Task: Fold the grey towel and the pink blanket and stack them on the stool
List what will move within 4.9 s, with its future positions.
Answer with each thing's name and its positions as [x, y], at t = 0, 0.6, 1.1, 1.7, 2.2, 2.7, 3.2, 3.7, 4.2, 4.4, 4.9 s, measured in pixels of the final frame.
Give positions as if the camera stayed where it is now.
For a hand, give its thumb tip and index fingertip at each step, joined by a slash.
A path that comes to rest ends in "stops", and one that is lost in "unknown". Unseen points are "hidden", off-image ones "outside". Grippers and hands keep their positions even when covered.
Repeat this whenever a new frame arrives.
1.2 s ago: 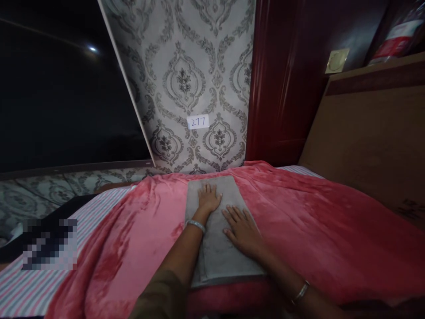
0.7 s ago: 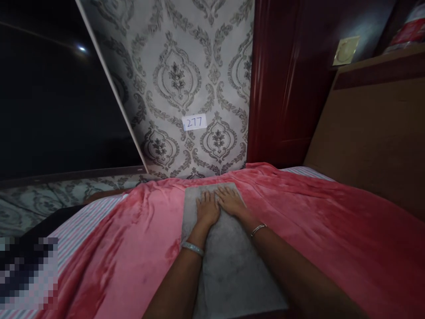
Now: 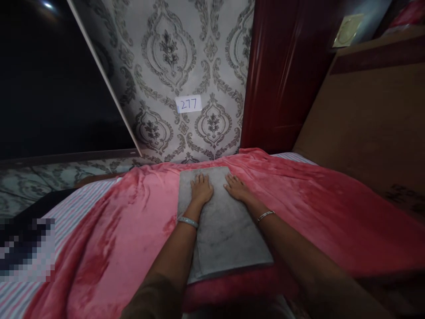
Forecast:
folded grey towel: [218, 220] [218, 220] [218, 220] [218, 220] [219, 221] [220, 223] [219, 225] [219, 224] [220, 228] [219, 224] [220, 231]
left hand: [210, 185]/[207, 176] [221, 211]/[219, 196] [222, 212]/[219, 197] [224, 259]/[225, 230] [218, 274]/[224, 241] [208, 271]/[219, 250] [203, 267]/[212, 258] [202, 244]/[206, 235] [262, 287]/[264, 258] [262, 292]/[266, 263] [219, 276]/[229, 250]
right hand: [224, 185]/[225, 177] [225, 208]/[222, 194] [246, 226]/[240, 208] [245, 248]/[235, 226] [256, 266]/[245, 237] [254, 258]/[240, 240] [260, 259]/[247, 245] [234, 243]/[232, 240] [240, 235]/[246, 238] [237, 238]/[239, 241] [237, 270]/[224, 256]

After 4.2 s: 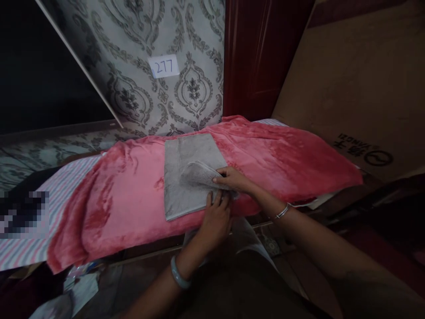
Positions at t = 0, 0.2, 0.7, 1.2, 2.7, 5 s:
folded grey towel: [195, 173] [195, 171] [194, 171] [195, 172] [200, 203] [199, 180]
left hand: [231, 214]/[234, 197] [231, 217]/[235, 200] [194, 203]/[202, 186] [199, 213]/[197, 191] [170, 209]/[179, 185] [158, 181]/[156, 185]
right hand: [214, 181]/[219, 183] [212, 185]/[214, 187] [212, 205]/[203, 198] [212, 202]/[204, 187] [251, 213]/[222, 203] [253, 163]/[249, 172]

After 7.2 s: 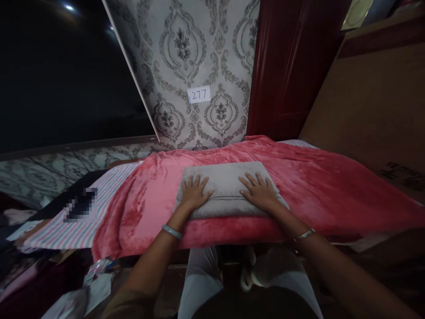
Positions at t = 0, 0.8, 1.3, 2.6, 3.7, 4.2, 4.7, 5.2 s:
left hand: [212, 191]/[206, 178] [210, 199]/[210, 186] [209, 196]/[213, 196] [204, 183]/[198, 175] [198, 202]/[197, 189] [194, 213]/[207, 203] [218, 197]/[217, 181] [218, 205]/[224, 193]
right hand: [240, 190]/[240, 178] [241, 194]/[234, 187] [245, 193]/[238, 195] [233, 175]/[233, 166] [251, 195]/[246, 183] [246, 208]/[237, 198] [229, 195]/[227, 179] [232, 203]/[226, 189]

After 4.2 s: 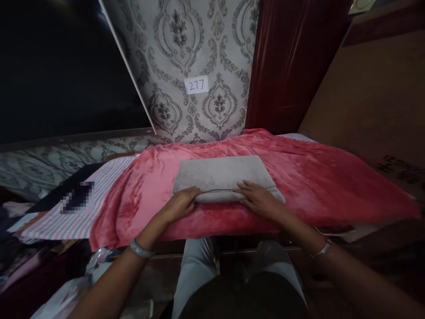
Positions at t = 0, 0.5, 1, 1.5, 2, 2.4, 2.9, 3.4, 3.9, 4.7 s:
folded grey towel: [224, 179] [224, 183] [224, 182] [224, 182] [223, 183] [223, 183] [224, 183] [227, 183] [229, 185] [211, 173]
left hand: [191, 206]/[203, 196] [215, 190]/[214, 174] [214, 198]/[220, 186] [197, 183]/[200, 174] [195, 193]/[194, 180] [196, 200]/[195, 186] [210, 211]/[210, 193] [173, 212]/[187, 195] [175, 204]/[186, 193] [183, 189]/[180, 176]
right hand: [242, 201]/[233, 191] [225, 188]/[223, 173] [228, 196]/[222, 182] [243, 179]/[237, 170] [244, 184]/[241, 173] [251, 195]/[245, 184] [229, 212]/[223, 195] [231, 211]/[224, 194] [193, 201]/[183, 186] [214, 174]/[216, 173]

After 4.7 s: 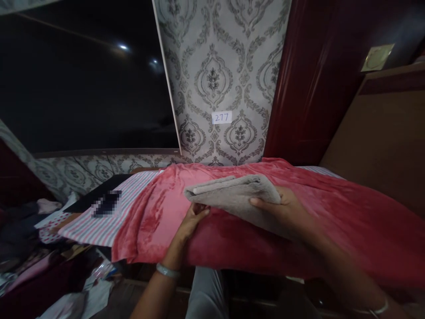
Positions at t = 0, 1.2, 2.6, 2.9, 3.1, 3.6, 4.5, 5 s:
folded grey towel: [239, 197] [264, 213] [259, 196] [241, 212] stops
left hand: [209, 209]/[205, 195] [218, 198]/[212, 194] [212, 186]/[208, 173] [196, 205]/[195, 197] [200, 201]/[195, 193] [198, 196]/[188, 184] [232, 196]/[224, 189] [249, 195]/[243, 188]

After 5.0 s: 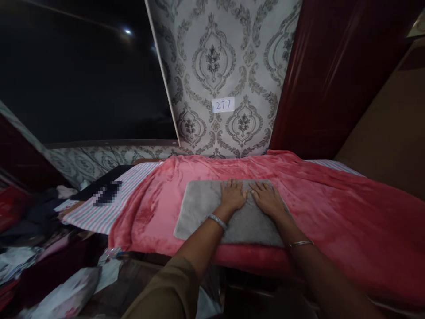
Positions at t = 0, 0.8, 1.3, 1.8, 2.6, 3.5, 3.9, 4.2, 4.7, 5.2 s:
left hand: [248, 191]/[242, 183] [207, 195]/[203, 186] [224, 207]/[221, 192] [233, 201]/[226, 188] [217, 237]/[211, 214] [234, 196]/[233, 185] [234, 195]/[233, 184] [234, 195]/[232, 184] [224, 196]/[221, 185] [188, 197]/[187, 189]
right hand: [253, 192]/[250, 185] [252, 189]/[250, 183] [239, 212]/[237, 198] [264, 208]/[252, 197] [254, 200]/[251, 189] [249, 211]/[245, 196] [254, 237]/[244, 217] [248, 188]/[246, 177] [246, 193]/[243, 185] [265, 194]/[266, 181]

